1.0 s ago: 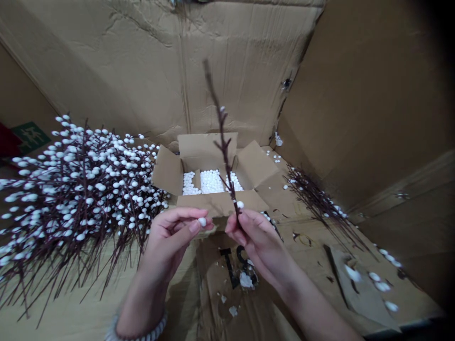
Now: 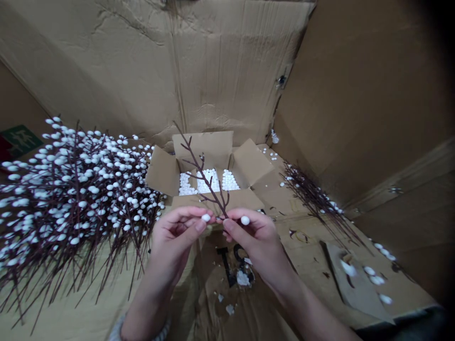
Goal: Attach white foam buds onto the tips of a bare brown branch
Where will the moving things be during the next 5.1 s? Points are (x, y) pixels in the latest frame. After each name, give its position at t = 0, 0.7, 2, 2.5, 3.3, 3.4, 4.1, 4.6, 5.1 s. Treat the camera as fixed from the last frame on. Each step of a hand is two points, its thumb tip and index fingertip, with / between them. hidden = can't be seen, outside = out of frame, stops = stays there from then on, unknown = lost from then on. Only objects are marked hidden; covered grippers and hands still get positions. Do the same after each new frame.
brown branch: (215, 197) (210, 200) (210, 200) (210, 200) (211, 201) (210, 201) (207, 205) (207, 204) (209, 202)
white foam bud: (206, 218) (210, 223) (213, 222) (214, 221) (218, 221) (217, 224) (214, 228) (214, 229) (214, 225)
left hand: (207, 220)/(204, 213) (211, 224)/(209, 217) (213, 225)/(212, 216) (214, 227)/(212, 217) (215, 228)/(217, 218) (217, 230)/(218, 218) (217, 232)/(217, 223) (218, 233)/(215, 226) (214, 232)/(210, 233)
right hand: (220, 221)/(220, 221) (219, 227)/(217, 232) (220, 224)/(214, 229) (220, 222)/(214, 226) (222, 223)/(215, 226) (222, 223)/(215, 226) (221, 230)/(215, 232) stops

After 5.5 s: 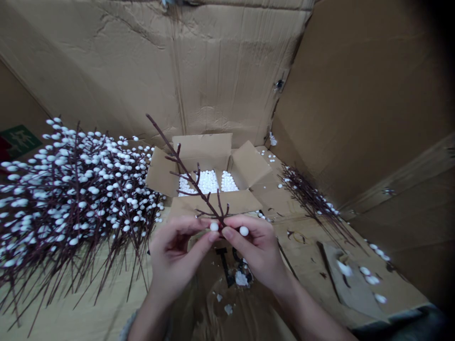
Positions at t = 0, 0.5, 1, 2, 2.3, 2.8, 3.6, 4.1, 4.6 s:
brown branch: (208, 203) (211, 201) (211, 202) (209, 203) (234, 198) (238, 200) (235, 202) (258, 195) (260, 193)
white foam bud: (214, 226) (215, 228) (215, 227) (210, 226) (217, 232) (223, 236) (217, 262) (244, 227) (245, 224)
left hand: (213, 233)/(208, 231) (213, 235)/(200, 223) (210, 234)/(205, 225) (210, 233)/(194, 219) (216, 238)/(196, 226) (220, 244)/(204, 233) (229, 232)/(214, 212) (215, 171)/(211, 166) unknown
right hand: (221, 229)/(215, 235) (222, 228)/(215, 229) (222, 229)/(215, 228) (235, 227)/(221, 225) (235, 220)/(226, 217) (236, 223)/(229, 218) (225, 240)/(225, 235) (254, 201)/(248, 202) (255, 199)/(251, 202)

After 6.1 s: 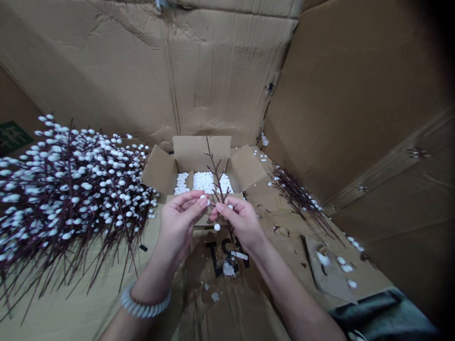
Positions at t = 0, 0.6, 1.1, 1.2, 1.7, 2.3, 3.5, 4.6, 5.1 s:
brown branch: (222, 195) (225, 194) (224, 195) (223, 195) (224, 195) (218, 194) (219, 198) (212, 204) (214, 203)
white foam bud: (203, 198) (205, 201) (203, 201) (203, 201) (204, 202) (203, 202) (212, 210) hidden hidden
left hand: (211, 201)/(204, 193) (212, 201)/(204, 197) (210, 202)/(202, 197) (209, 201)/(202, 197) (209, 203)/(202, 199) (208, 202)/(201, 199) (216, 212)/(211, 205) (202, 199)/(196, 197) (203, 201)/(197, 199)
right hand: (213, 204)/(214, 214) (214, 205)/(213, 212) (212, 206)/(209, 212) (211, 206)/(208, 212) (211, 208)/(210, 214) (216, 203)/(214, 213) (220, 198)/(220, 201) (214, 203)/(214, 212) (218, 202)/(213, 210)

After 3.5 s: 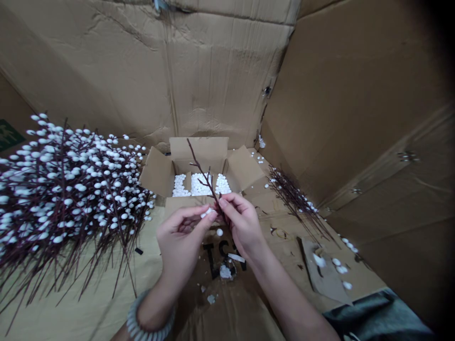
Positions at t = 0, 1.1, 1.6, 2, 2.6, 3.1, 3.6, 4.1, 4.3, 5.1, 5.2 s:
brown branch: (216, 200) (209, 206) (211, 205) (211, 206) (209, 211) (219, 210) stops
white foam bud: (220, 232) (211, 233) (213, 227) (218, 237) (227, 247) (238, 252) (239, 253) stops
white foam bud: (209, 212) hidden hidden (213, 225) (218, 233) (231, 229) (229, 230) (226, 231) stops
left hand: (213, 214)/(208, 208) (199, 201)/(193, 199) (201, 204)/(194, 201) (199, 200)/(193, 196) (208, 206)/(203, 204) (210, 209)/(207, 206) (210, 210)/(209, 210) (213, 214)/(209, 210) (213, 213)/(208, 209) (215, 214)/(211, 211) (216, 215)/(211, 211)
right hand: (217, 201)/(218, 204) (211, 206)/(211, 214) (216, 204)/(211, 212) (214, 205)/(209, 218) (215, 208)/(213, 226) (219, 208)/(217, 228) (217, 209)/(218, 230) (220, 208)/(221, 228) stops

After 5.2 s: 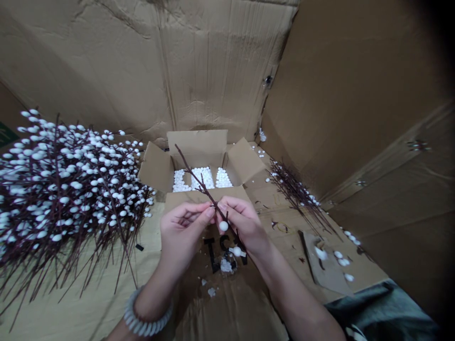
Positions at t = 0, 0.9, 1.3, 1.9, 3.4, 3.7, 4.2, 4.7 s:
white foam bud: (237, 252) (249, 251) (249, 252) (248, 252) (247, 260) (245, 261) (242, 260) (244, 256)
white foam bud: (223, 225) (237, 223) (235, 224) (234, 225) (232, 234) (230, 234) (227, 233) (232, 229)
white foam bud: (211, 205) (214, 213) (213, 215) (212, 215) (211, 221) (211, 222) (209, 222) (209, 218)
white foam bud: hidden hidden (208, 204) (210, 207) (210, 213) (208, 216) (208, 216) (210, 211)
left hand: (215, 210)/(210, 206) (199, 199)/(191, 195) (211, 203)/(204, 204) (212, 206)/(207, 205) (209, 214)/(208, 211) (210, 215)/(210, 215) (213, 216)/(212, 217) (212, 224)/(211, 210)
right hand: (218, 202)/(221, 224) (218, 208)/(224, 227) (217, 212)/(224, 227) (216, 211)/(221, 228) (215, 214)/(221, 234) (214, 215)/(219, 233) (212, 214)/(218, 232) (216, 209)/(216, 229)

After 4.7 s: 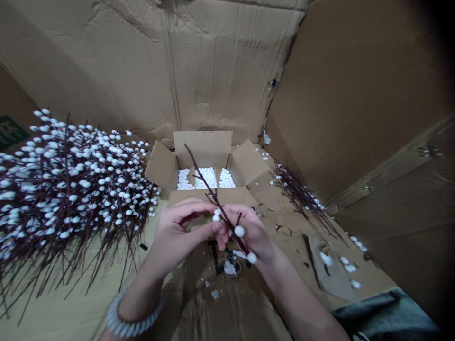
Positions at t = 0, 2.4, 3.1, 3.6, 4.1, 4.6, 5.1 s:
brown branch: (223, 212) (234, 208) (231, 210) (225, 210) (225, 212) (225, 213) (224, 216)
white foam bud: (252, 258) (238, 242) (236, 243) (236, 247) (237, 250) stops
white foam bud: hidden hidden (207, 190) (210, 203) (210, 204) (210, 207) (210, 211)
white foam bud: hidden hidden (203, 191) (205, 203) (203, 204) (202, 206) (204, 211)
right hand: (224, 210)/(223, 231) (233, 199)/(231, 196) (224, 198)/(223, 201) (217, 203)/(221, 210) (216, 206)/(221, 213) (215, 208)/(220, 215) (214, 211)/(220, 217)

